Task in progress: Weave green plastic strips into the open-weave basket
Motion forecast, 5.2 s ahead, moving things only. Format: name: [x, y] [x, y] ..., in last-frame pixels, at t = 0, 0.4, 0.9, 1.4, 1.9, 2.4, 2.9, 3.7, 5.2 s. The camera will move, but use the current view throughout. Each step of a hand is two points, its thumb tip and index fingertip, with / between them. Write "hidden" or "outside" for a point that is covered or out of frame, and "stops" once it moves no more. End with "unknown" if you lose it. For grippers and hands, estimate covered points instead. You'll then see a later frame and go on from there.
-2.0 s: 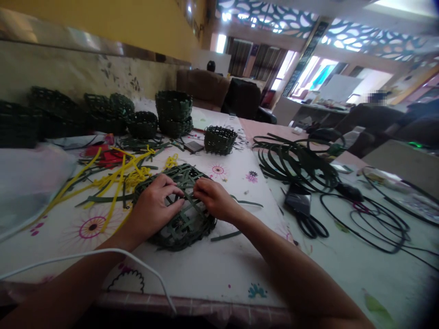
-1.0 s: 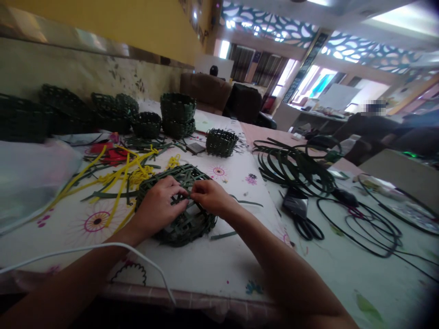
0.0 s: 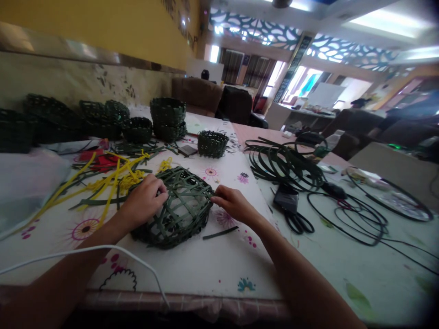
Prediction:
left hand: [165, 192]/[163, 195] [166, 191]/[163, 194] [164, 191]/[163, 196] [159, 191]/[156, 196] [159, 190]/[153, 197] [154, 188]/[148, 195] [143, 180]/[146, 179] [148, 204]/[151, 198] [153, 204]/[157, 201]
right hand: [211, 197]/[218, 200] [216, 197]/[210, 187] [216, 196]/[208, 185] [215, 197]/[210, 184] [216, 197]/[213, 193] [215, 198]/[213, 191] [214, 188]/[211, 184] [166, 198]/[168, 201] [167, 201]/[159, 204]

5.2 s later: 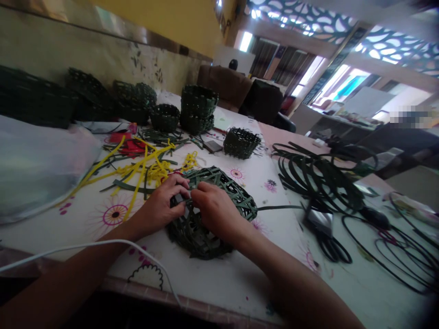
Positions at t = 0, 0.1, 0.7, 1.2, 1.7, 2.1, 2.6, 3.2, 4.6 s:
long green plastic strip: [259, 208] [259, 209] [258, 208] [258, 209] [258, 209] [257, 208] [257, 209] [259, 214] [263, 219]
left hand: [185, 202]/[189, 200] [186, 202]/[189, 200] [184, 202]/[190, 201] [180, 203]/[187, 192] [181, 201]/[182, 201] [180, 200]/[181, 203] [183, 199]/[181, 205] [184, 202]/[182, 205] [184, 195]/[179, 203]

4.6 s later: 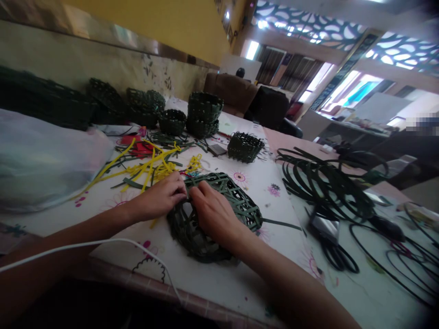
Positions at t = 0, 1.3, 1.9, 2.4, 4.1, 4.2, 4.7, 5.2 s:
long green plastic strip: [263, 219] [262, 220] [262, 221] [261, 221] [189, 194] [203, 201] [215, 205] [216, 204]
left hand: [188, 193]/[183, 201] [186, 197]/[181, 202] [186, 197]/[180, 202] [184, 194]/[181, 199] [181, 187]/[173, 192] [180, 187]/[172, 192] [178, 191]/[172, 194] [178, 191]/[170, 195]
right hand: [198, 200]/[192, 201] [192, 203]/[188, 200] [189, 198]/[187, 199] [190, 203]/[186, 204] [193, 215]/[194, 215] [224, 201]/[225, 208] [263, 228]/[268, 233] [267, 228]/[271, 234]

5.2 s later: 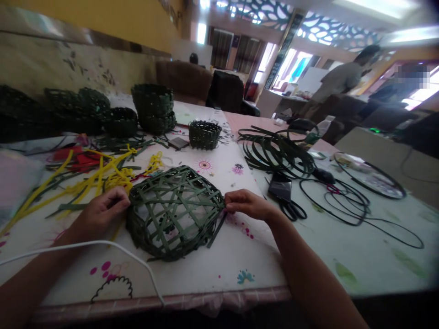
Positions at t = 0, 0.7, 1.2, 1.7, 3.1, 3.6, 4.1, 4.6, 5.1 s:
green open-weave basket: [175, 212] [174, 209] [176, 213] [176, 213] [194, 169] [188, 189] [191, 190] [191, 190] [172, 192]
left hand: [131, 200]/[124, 207] [145, 202]/[150, 180] [149, 206]/[154, 188] [147, 206]/[153, 188] unknown
right hand: [226, 209]/[233, 212] [212, 202]/[208, 181] [210, 202]/[210, 190] [210, 204]/[207, 186] [245, 173]/[237, 167] [227, 182]/[225, 191] [226, 184]/[223, 185] [227, 185]/[231, 177] [232, 181]/[227, 176]

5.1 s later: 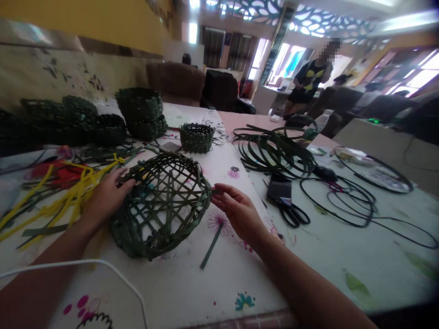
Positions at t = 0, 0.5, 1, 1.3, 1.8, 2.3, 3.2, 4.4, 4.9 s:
green open-weave basket: [162, 205] [160, 208] [211, 196] [208, 197] [206, 199] [207, 197] [208, 199] [204, 203] [204, 202]
left hand: [136, 178]/[133, 170] [199, 227]/[193, 208] [216, 229]/[213, 197] [214, 228]/[207, 200] [212, 230]/[204, 203] [214, 231]/[206, 207] [219, 234]/[210, 210] [208, 232]/[202, 212] [206, 232]/[201, 210]
right hand: [223, 192]/[219, 185] [222, 215]/[214, 205] [239, 231]/[235, 228] [229, 243]/[230, 236] [222, 228]/[234, 234] [225, 228]/[241, 234] [219, 236]/[236, 233] [224, 235]/[228, 231] [224, 245]/[224, 234]

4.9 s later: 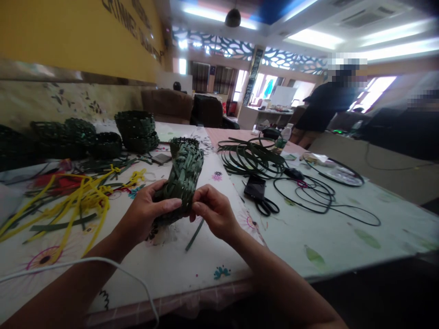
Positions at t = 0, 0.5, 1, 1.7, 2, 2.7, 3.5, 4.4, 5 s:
green open-weave basket: [182, 183] [183, 183] [183, 183] [182, 182] [182, 182] [170, 175] [175, 189] [162, 211] [159, 216]
left hand: [183, 202]/[181, 192] [183, 202]/[182, 191] [186, 203]/[185, 191] [189, 203]/[187, 191] [184, 201]/[182, 191] [186, 214]/[188, 212] unknown
right hand: [193, 205]/[196, 205] [188, 207]/[197, 209] [193, 208]/[203, 211] [196, 209]/[198, 212] [192, 208]/[202, 205] [217, 174]/[206, 173] [208, 184]/[202, 183] [199, 189]/[191, 188] [200, 194]/[189, 186]

